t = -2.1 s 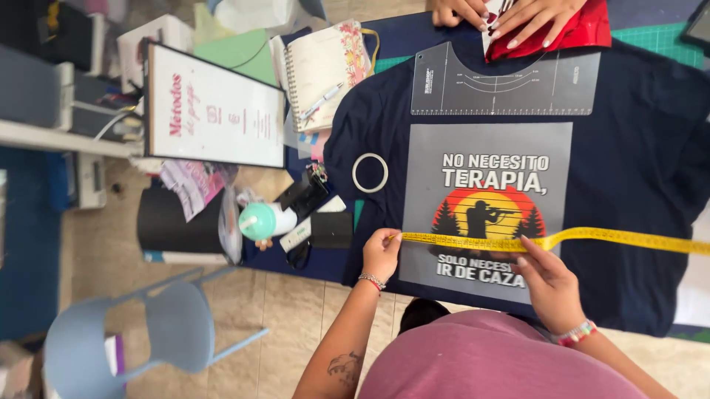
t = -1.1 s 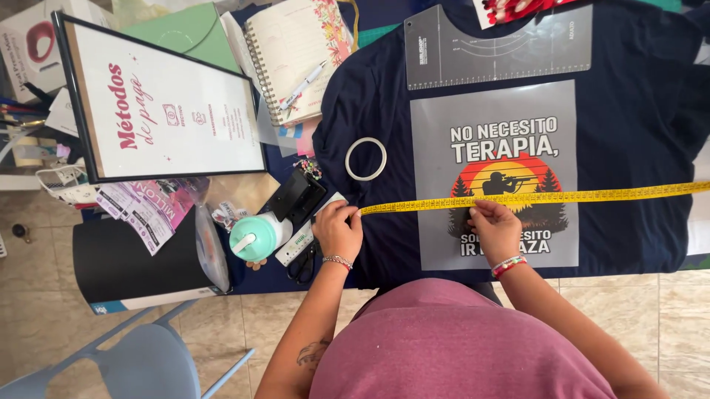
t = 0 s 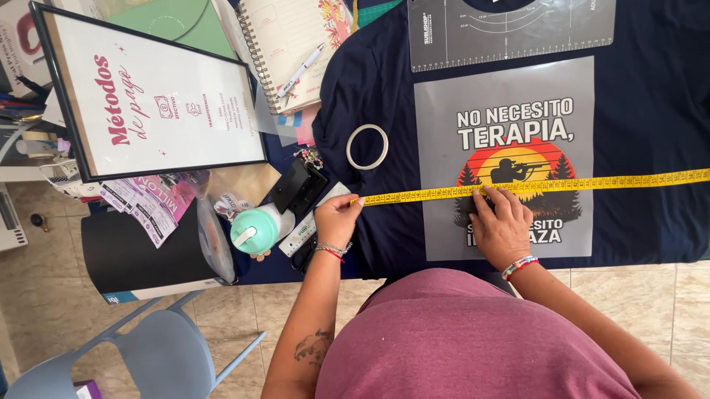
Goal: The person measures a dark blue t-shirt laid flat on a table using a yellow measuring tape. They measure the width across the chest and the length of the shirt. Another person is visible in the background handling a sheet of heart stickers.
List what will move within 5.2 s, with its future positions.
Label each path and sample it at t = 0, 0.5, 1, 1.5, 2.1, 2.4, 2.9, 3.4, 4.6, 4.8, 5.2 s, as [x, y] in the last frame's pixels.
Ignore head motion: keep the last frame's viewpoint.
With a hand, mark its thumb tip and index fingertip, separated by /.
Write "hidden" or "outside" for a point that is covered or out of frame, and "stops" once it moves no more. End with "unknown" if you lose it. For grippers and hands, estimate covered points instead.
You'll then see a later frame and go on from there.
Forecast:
yellow measuring tape: [527, 186] [513, 187] [515, 187] [519, 187] [514, 188] [515, 187] [515, 188] [513, 187] [514, 187] [541, 184] [430, 194]
left hand: [362, 201]/[357, 196] [351, 200]/[345, 195] [342, 199]/[336, 196] [340, 199]/[330, 198] stops
right hand: [473, 214]/[473, 192] [472, 214]/[474, 190] [473, 215]/[473, 193] [473, 216]/[473, 194] [473, 216]/[475, 193] [474, 216]/[474, 194] [475, 215]/[474, 193] [424, 256]/[421, 220] [431, 199]/[430, 196] [426, 169]/[419, 175] [411, 170]/[413, 174]

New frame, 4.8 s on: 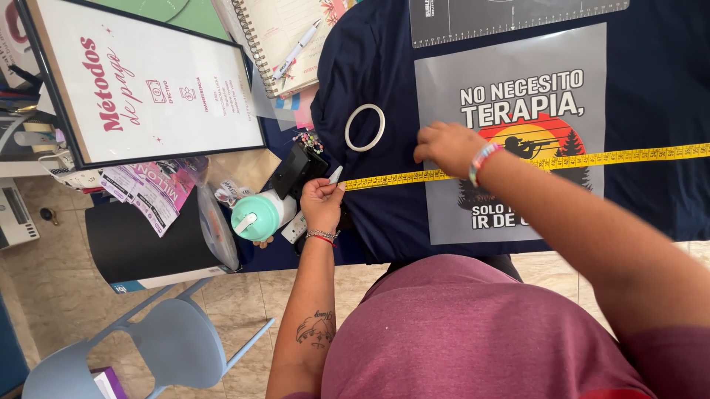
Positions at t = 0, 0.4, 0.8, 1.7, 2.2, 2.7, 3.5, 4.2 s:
yellow measuring tape: [549, 164] [434, 177] [437, 177] [437, 178] [437, 178] [448, 178] [518, 169] [505, 170]
right hand: [429, 152]/[422, 158] [414, 153]/[416, 157] [412, 154]/[414, 161] [413, 152]/[417, 159] [411, 156]/[417, 161] [419, 160]/[411, 155] [463, 213]/[468, 181] [463, 214]/[469, 180]

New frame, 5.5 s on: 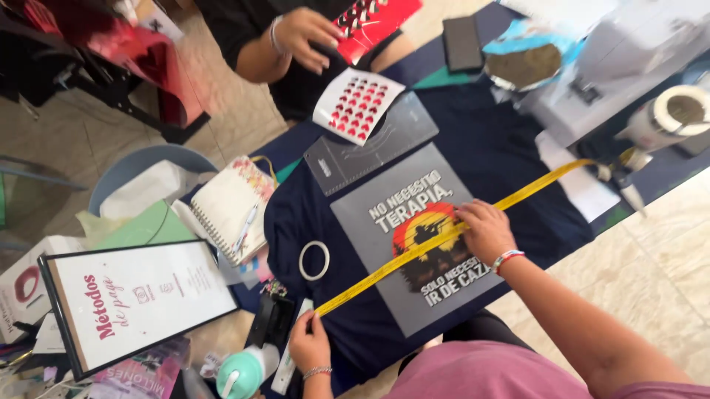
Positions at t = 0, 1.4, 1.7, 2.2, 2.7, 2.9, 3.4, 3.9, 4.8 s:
yellow measuring tape: [444, 237] [531, 222] [538, 203] [547, 186] [545, 184] [543, 182] [553, 174] [554, 179] [547, 182]
left hand: [314, 316]/[311, 311] [450, 255]/[447, 252] [467, 242]/[463, 240] [483, 220]/[470, 220] [483, 219]/[468, 219] [483, 218]/[468, 218] [486, 219]/[468, 217] [485, 221]/[466, 219] [482, 221]/[462, 221]
right hand: [465, 228]/[456, 213] [568, 217]/[568, 207] [600, 177]/[586, 175] [615, 158]/[605, 156] [612, 151]/[605, 153] [605, 157]/[600, 154] [562, 186]/[569, 185] [567, 185]/[576, 184] [597, 163]/[589, 157]

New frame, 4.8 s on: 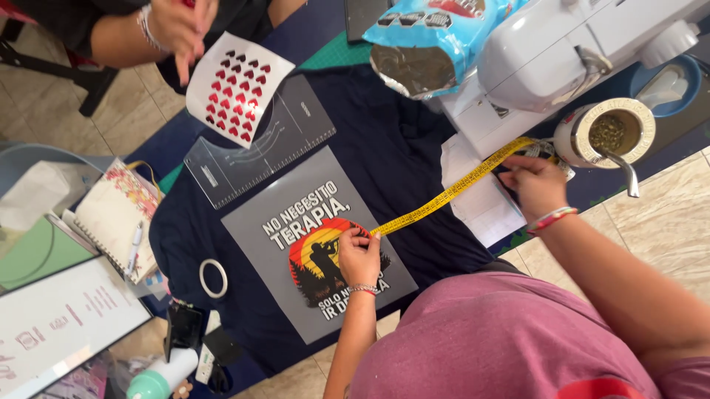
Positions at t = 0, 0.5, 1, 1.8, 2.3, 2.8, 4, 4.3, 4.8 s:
right hand: [513, 169]/[507, 160] [455, 197]/[457, 195] [478, 187]/[482, 176] [478, 188]/[478, 172] [480, 186]/[458, 177] [472, 190]/[456, 174] [472, 189]/[463, 170] stops

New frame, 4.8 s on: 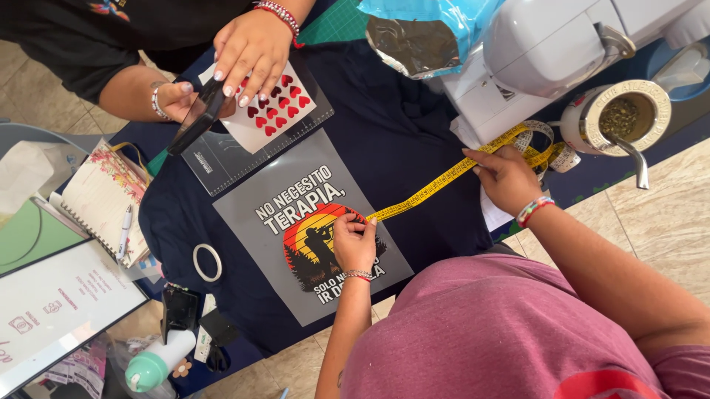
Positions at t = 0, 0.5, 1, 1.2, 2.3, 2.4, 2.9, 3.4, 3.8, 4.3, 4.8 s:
left hand: [375, 222]/[356, 219] [375, 221]/[356, 218] [375, 222]/[356, 218] [375, 222]/[356, 219] [373, 222]/[354, 219] [373, 222]/[354, 219] [373, 222]/[354, 219] [374, 223]/[355, 220] [374, 223]/[355, 220] [373, 224]/[368, 218] [372, 223]/[370, 220]

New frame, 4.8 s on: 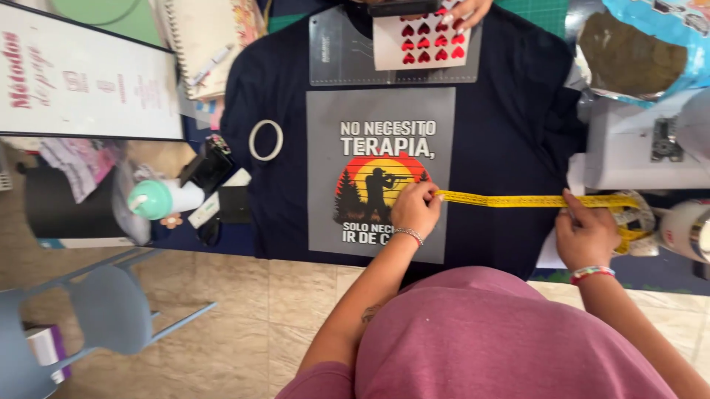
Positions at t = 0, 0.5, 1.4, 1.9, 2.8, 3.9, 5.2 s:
left hand: [438, 197]/[438, 193] [438, 197]/[434, 196] [439, 200]/[431, 194] [434, 205]/[436, 195] [321, 181]/[305, 177] [311, 177]/[313, 177] [308, 176]/[307, 174]

